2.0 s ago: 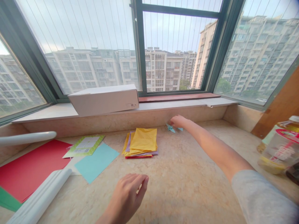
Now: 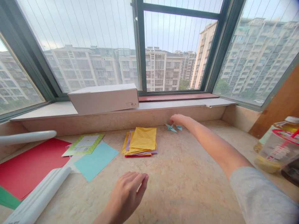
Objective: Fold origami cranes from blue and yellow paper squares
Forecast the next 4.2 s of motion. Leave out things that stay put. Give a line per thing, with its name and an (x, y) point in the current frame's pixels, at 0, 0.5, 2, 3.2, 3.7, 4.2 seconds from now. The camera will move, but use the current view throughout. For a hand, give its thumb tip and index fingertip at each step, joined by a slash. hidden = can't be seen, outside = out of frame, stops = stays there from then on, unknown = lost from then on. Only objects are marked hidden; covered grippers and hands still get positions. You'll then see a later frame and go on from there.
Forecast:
left hand: (146, 178)/(146, 184) (146, 178)/(146, 186) (145, 177)/(144, 184) (145, 176)/(143, 183) (147, 175)/(145, 183) (138, 167)/(136, 177)
right hand: (174, 125)/(172, 125) (174, 121)/(174, 122) (174, 125)/(173, 127) (171, 123)/(171, 124) (150, 147)/(149, 141) (151, 153)/(150, 154)

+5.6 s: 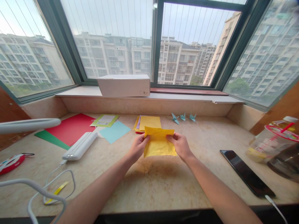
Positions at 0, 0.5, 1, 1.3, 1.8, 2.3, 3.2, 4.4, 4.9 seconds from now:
yellow paper square: (160, 142) (159, 137) (157, 144) (157, 148) (160, 143) (161, 132) (155, 144) (161, 158) (162, 158)
left hand: (152, 136)/(154, 138) (152, 137)/(153, 136) (147, 134)/(153, 136) (156, 145)/(155, 145) (156, 141)/(154, 143) (150, 133)/(156, 141) (153, 137)/(156, 142) (156, 141)/(157, 141) (157, 141)/(157, 141)
right hand: (166, 136)/(166, 135) (165, 139)/(164, 133) (171, 144)/(163, 145) (168, 140)/(163, 140) (167, 137)/(164, 136) (170, 138)/(167, 133) (163, 143)/(159, 138) (165, 139)/(164, 138) (165, 139)/(165, 137)

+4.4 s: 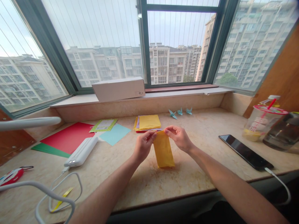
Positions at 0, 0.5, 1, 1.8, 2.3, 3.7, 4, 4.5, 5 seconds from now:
yellow paper square: (164, 149) (164, 149) (164, 148) (152, 134) (152, 131) (166, 135) (158, 136) (158, 130) (160, 129)
left hand: (157, 135)/(158, 136) (157, 134)/(157, 135) (156, 133)/(154, 139) (146, 127)/(144, 128) (156, 133)/(156, 129) (149, 130)/(162, 132) (154, 132)/(151, 127) (158, 135)/(157, 134) (159, 134)/(159, 135)
right hand: (165, 132)/(164, 132) (165, 132)/(165, 131) (166, 131)/(165, 131) (167, 143)/(156, 138) (163, 141)/(157, 140) (166, 132)/(166, 131) (163, 142)/(159, 131) (165, 132)/(164, 131) (164, 133)/(163, 132)

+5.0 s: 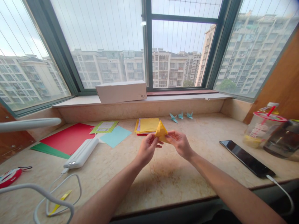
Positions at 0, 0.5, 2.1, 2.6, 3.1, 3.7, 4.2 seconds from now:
yellow paper square: (162, 133) (160, 138) (158, 143) (160, 145) (162, 143) (158, 140) (158, 139)
left hand: (161, 137)/(161, 138) (157, 137)/(156, 135) (159, 143)/(161, 133) (159, 143)/(162, 134) (163, 143)/(159, 130) (158, 136)/(157, 134) (160, 137)/(157, 135)
right hand: (166, 136)/(165, 135) (163, 142)/(161, 134) (160, 144)/(159, 140) (161, 144)/(164, 142) (168, 140)/(165, 138) (167, 136)/(165, 128) (165, 136)/(167, 137)

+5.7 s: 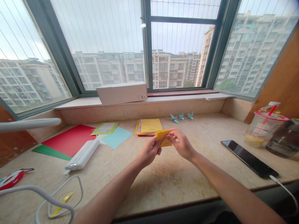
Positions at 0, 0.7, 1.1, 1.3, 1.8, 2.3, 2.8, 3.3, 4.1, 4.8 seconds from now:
yellow paper square: (164, 138) (165, 136) (165, 141) (165, 141) (165, 142) (164, 140) (165, 140) (164, 140) (164, 144) (165, 145)
left hand: (163, 140)/(164, 143) (161, 137)/(162, 144) (161, 140)/(163, 144) (161, 139)/(162, 137) (162, 140)/(163, 139) (159, 139)/(161, 138) (164, 142)/(164, 145) (166, 142)/(165, 142) (165, 141)/(165, 145) (166, 143)/(166, 147)
right hand: (168, 137)/(166, 139) (169, 134)/(169, 130) (165, 141)/(165, 134) (165, 140)/(166, 132) (168, 140)/(167, 140) (168, 139)/(165, 139) (166, 139)/(168, 131) (166, 137)/(169, 137) (164, 139)/(161, 141) (166, 137)/(164, 141)

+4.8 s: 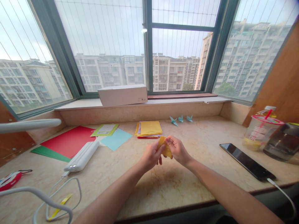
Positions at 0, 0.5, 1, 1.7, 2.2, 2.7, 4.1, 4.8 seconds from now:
yellow paper square: (165, 147) (162, 141) (158, 139) (160, 139) (161, 141) (162, 140) stops
left hand: (166, 145)/(166, 150) (165, 144)/(164, 147) (156, 136)/(160, 141) (157, 136)/(162, 140) (161, 139)/(164, 143) (162, 140)/(163, 140) (160, 139)/(163, 140) (159, 138)/(160, 143)
right hand: (166, 139)/(164, 143) (169, 140)/(164, 135) (166, 146)/(159, 144) (167, 145)/(162, 142) (164, 145)/(167, 148) (170, 139)/(169, 137) (172, 133)/(171, 134) (173, 131)/(171, 133)

